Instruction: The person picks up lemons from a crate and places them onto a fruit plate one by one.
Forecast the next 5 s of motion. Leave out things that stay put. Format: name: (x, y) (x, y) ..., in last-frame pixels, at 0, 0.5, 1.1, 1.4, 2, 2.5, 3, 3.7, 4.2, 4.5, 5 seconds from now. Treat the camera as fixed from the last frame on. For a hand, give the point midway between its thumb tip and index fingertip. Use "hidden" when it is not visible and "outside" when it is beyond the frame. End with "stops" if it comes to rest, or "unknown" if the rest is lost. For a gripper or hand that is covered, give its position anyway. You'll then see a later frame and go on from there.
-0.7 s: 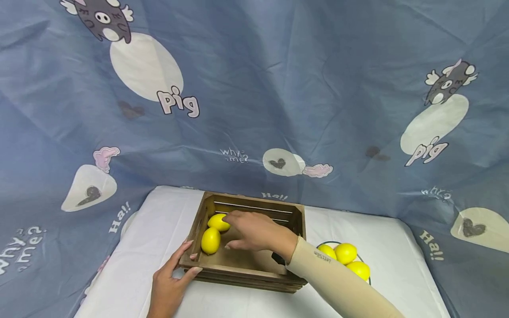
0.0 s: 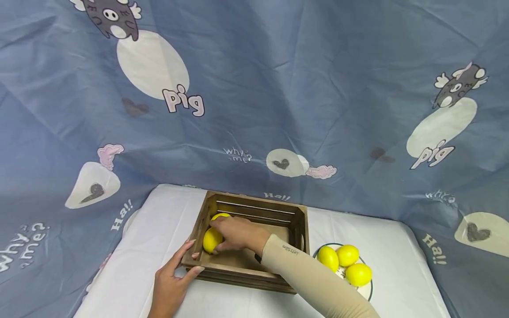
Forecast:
yellow lemon: (212, 240) (211, 247) (210, 249) (211, 250) (213, 250) (211, 250) (214, 249) (215, 245) (222, 242) (225, 242) (228, 242)
right hand: (206, 237) (208, 248) (206, 252) (207, 252) (210, 251) (209, 252) (211, 251) (213, 247) (219, 243) (222, 245) (224, 244)

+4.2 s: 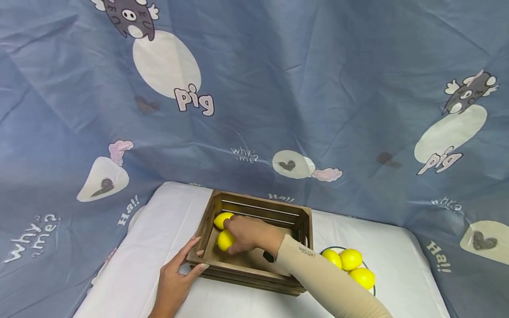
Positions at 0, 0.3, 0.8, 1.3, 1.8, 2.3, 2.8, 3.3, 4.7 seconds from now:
yellow lemon: (227, 240) (229, 241) (233, 241) (237, 243) (244, 241) (252, 242) (261, 245) (274, 247) (319, 240)
right hand: (224, 242) (226, 244) (229, 243) (230, 244) (236, 242) (244, 244) (251, 246) (264, 247) (311, 238)

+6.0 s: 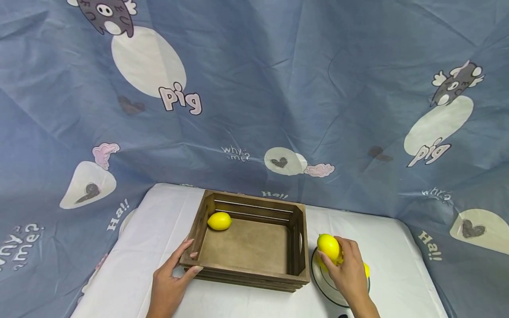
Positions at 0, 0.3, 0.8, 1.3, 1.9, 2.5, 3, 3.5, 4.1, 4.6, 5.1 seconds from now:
yellow lemon: (329, 247) (330, 249) (331, 250) (333, 248) (333, 251) (328, 259) (325, 267) (322, 270) stops
right hand: (321, 246) (323, 248) (324, 249) (327, 246) (326, 249) (322, 259) (319, 265) (316, 268) stops

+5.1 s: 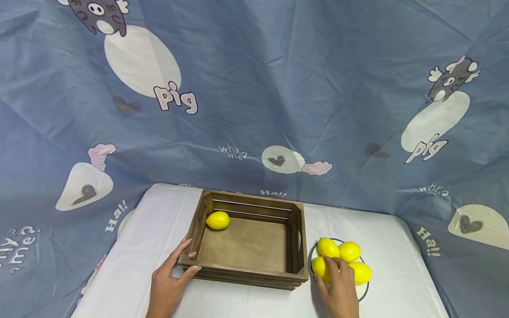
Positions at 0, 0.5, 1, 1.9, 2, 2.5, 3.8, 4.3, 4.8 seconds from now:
right hand: (316, 267) (318, 268) (319, 264) (310, 244) (309, 241) (297, 237) (244, 234) (239, 236) (237, 236)

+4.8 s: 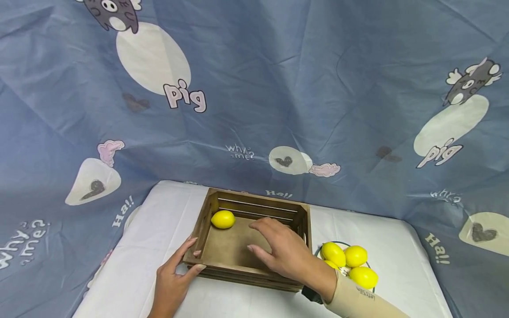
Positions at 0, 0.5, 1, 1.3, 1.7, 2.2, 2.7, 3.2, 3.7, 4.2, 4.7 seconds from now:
right hand: (243, 236) (243, 234) (243, 228) (243, 225) (239, 221) (240, 219) (241, 220) (238, 225) (238, 228) (239, 231) (238, 233)

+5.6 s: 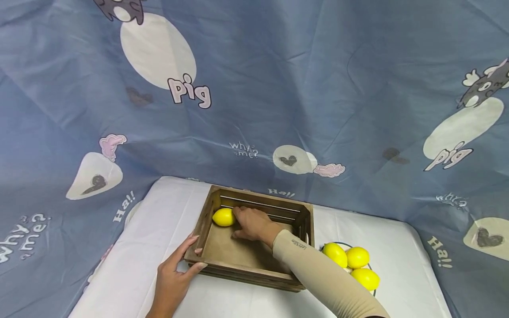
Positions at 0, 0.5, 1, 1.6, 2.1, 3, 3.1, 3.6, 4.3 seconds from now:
right hand: (229, 225) (224, 226) (219, 225) (218, 227) (218, 229) (218, 224) (219, 223) (223, 218) (226, 216)

